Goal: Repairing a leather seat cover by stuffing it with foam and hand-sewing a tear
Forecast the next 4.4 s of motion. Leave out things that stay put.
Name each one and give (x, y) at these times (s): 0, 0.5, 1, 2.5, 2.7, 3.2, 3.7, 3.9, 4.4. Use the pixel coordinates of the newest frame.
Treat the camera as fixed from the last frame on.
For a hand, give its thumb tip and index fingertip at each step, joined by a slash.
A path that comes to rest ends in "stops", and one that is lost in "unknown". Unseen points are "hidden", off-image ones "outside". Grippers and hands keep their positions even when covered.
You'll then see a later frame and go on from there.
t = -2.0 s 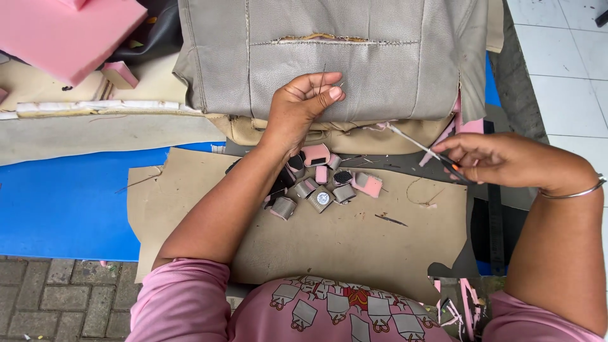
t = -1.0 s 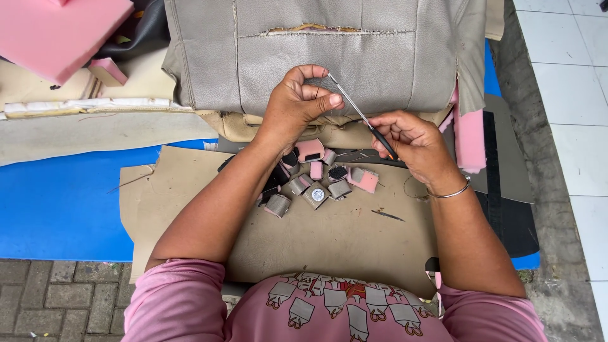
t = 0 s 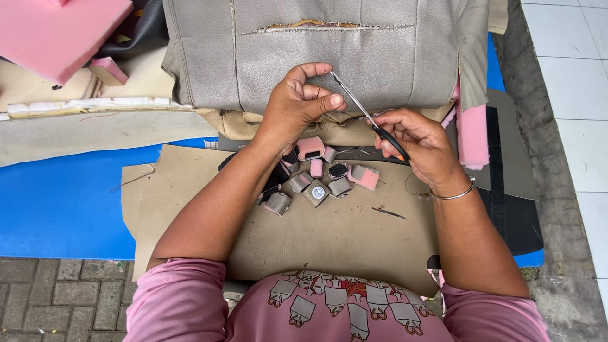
left hand: (341, 100)/(330, 70) (336, 93)/(331, 73) (340, 87)/(335, 80) (341, 98)/(327, 66) stops

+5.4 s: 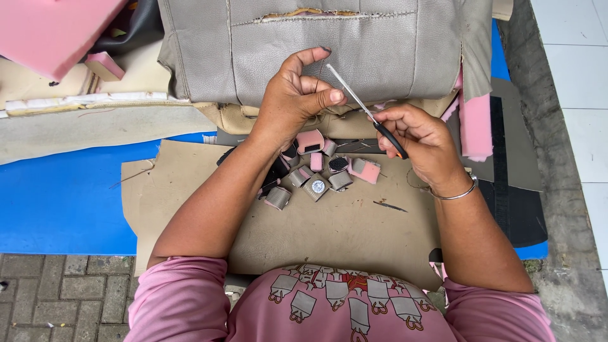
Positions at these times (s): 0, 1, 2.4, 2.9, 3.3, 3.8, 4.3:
scissors with black and orange handles: (373, 121) (385, 134) (374, 162) stops
sewing needle with brown thread: (321, 87) (318, 76) (321, 71) (332, 68) (335, 75) (333, 80) (331, 80)
left hand: (342, 94)/(326, 57) (336, 87)/(335, 67) (319, 68)/(317, 60) (317, 69)/(310, 63) (333, 79)/(333, 60) (336, 81)/(335, 64) (330, 81)/(326, 76)
right hand: (389, 135)/(377, 118) (399, 149)/(391, 130) (322, 90)/(322, 86) (347, 69)/(348, 74) (347, 75)/(347, 78) (341, 79)/(343, 82) (336, 80)/(335, 78)

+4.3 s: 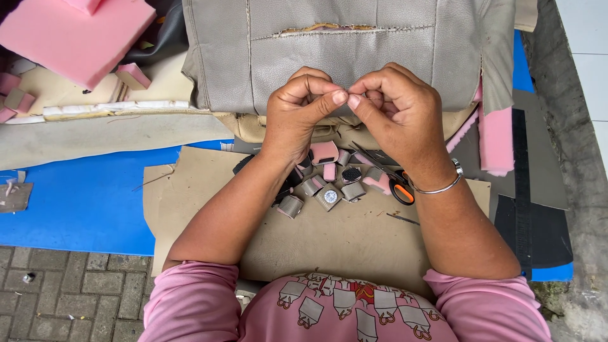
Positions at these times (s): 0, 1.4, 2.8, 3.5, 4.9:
left hand: (344, 94)/(341, 88) (346, 93)/(349, 81) (349, 98)/(349, 76) (350, 99)/(355, 72) (341, 86)/(336, 89)
right hand: (350, 93)/(350, 91) (356, 87)/(360, 89) (357, 85)/(361, 92) (360, 84)/(362, 87) (351, 94)/(350, 89)

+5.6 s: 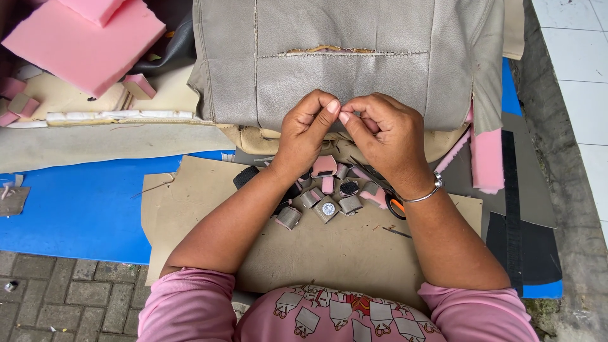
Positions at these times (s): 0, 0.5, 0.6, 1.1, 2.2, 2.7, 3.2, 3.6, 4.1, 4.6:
sewing needle with brown thread: (339, 110) (340, 110) (344, 105) (350, 105) (349, 105) (351, 106) (352, 109) (351, 109) (354, 109) (350, 113)
left hand: (336, 102)/(340, 116) (324, 101)/(331, 104) (321, 107)/(334, 102) (346, 108)/(351, 97) (345, 106)/(343, 105) (348, 108)/(349, 106) (344, 107)/(345, 107) (345, 108)/(347, 108) (351, 111)/(351, 104) (336, 106)/(340, 117)
right hand: (347, 111)/(344, 110) (348, 111)/(346, 111) (352, 108)/(350, 107) (356, 108)/(355, 109) (358, 104)/(354, 103) (356, 101)/(353, 104) (354, 107)/(352, 97) (359, 104)/(357, 104) (362, 104)/(360, 106) (351, 113)/(349, 104)

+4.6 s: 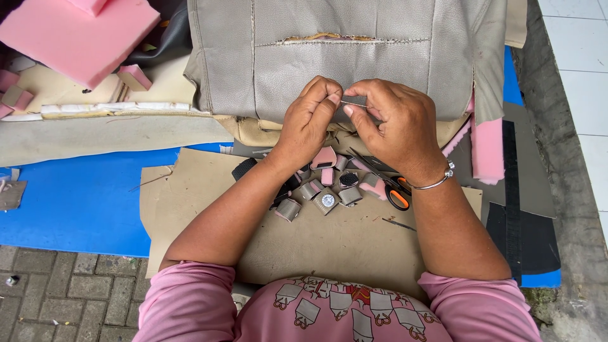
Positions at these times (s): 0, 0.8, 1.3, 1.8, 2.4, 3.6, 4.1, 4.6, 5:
scissors with black and orange handles: (386, 179) (386, 179) (386, 179) (386, 179) (386, 179) (378, 171) (393, 166) (396, 161) (394, 160)
sewing needle with brown thread: (350, 103) (350, 97) (352, 98) (348, 101) (348, 103) (344, 113) (353, 136) (370, 132) (340, 78)
left hand: (336, 96)/(339, 107) (348, 94)/(351, 93) (342, 97)/(344, 101) (343, 96)/(348, 108) (341, 96)/(343, 104) (349, 103)/(352, 99) (349, 147)/(348, 145) (365, 142)/(363, 137) (334, 87)/(337, 91)
right hand: (351, 102)/(349, 93) (358, 92)/(352, 97) (354, 95)/(350, 87) (353, 96)/(351, 96) (357, 96)/(353, 100) (366, 128)/(367, 129) (399, 119)/(404, 126) (405, 117)/(406, 122) (387, 99)/(382, 94)

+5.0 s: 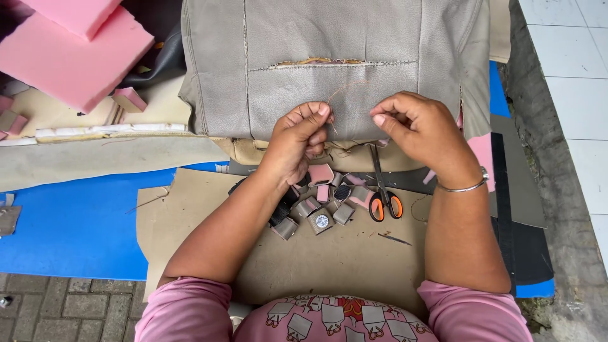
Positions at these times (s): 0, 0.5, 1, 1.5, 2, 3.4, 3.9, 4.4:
sewing needle with brown thread: (332, 101) (355, 132) (351, 131) (346, 127) (347, 119) stops
left hand: (326, 109)/(329, 113) (352, 130)/(352, 130) (345, 121)/(347, 106) (346, 124)/(345, 114) (336, 121)/(336, 102) (350, 134)/(347, 117) stops
right hand: (378, 120)/(373, 115) (357, 107)/(358, 114) (350, 136)/(351, 143) (342, 142)/(340, 106) (350, 120)/(350, 115) (356, 118)/(356, 118) stops

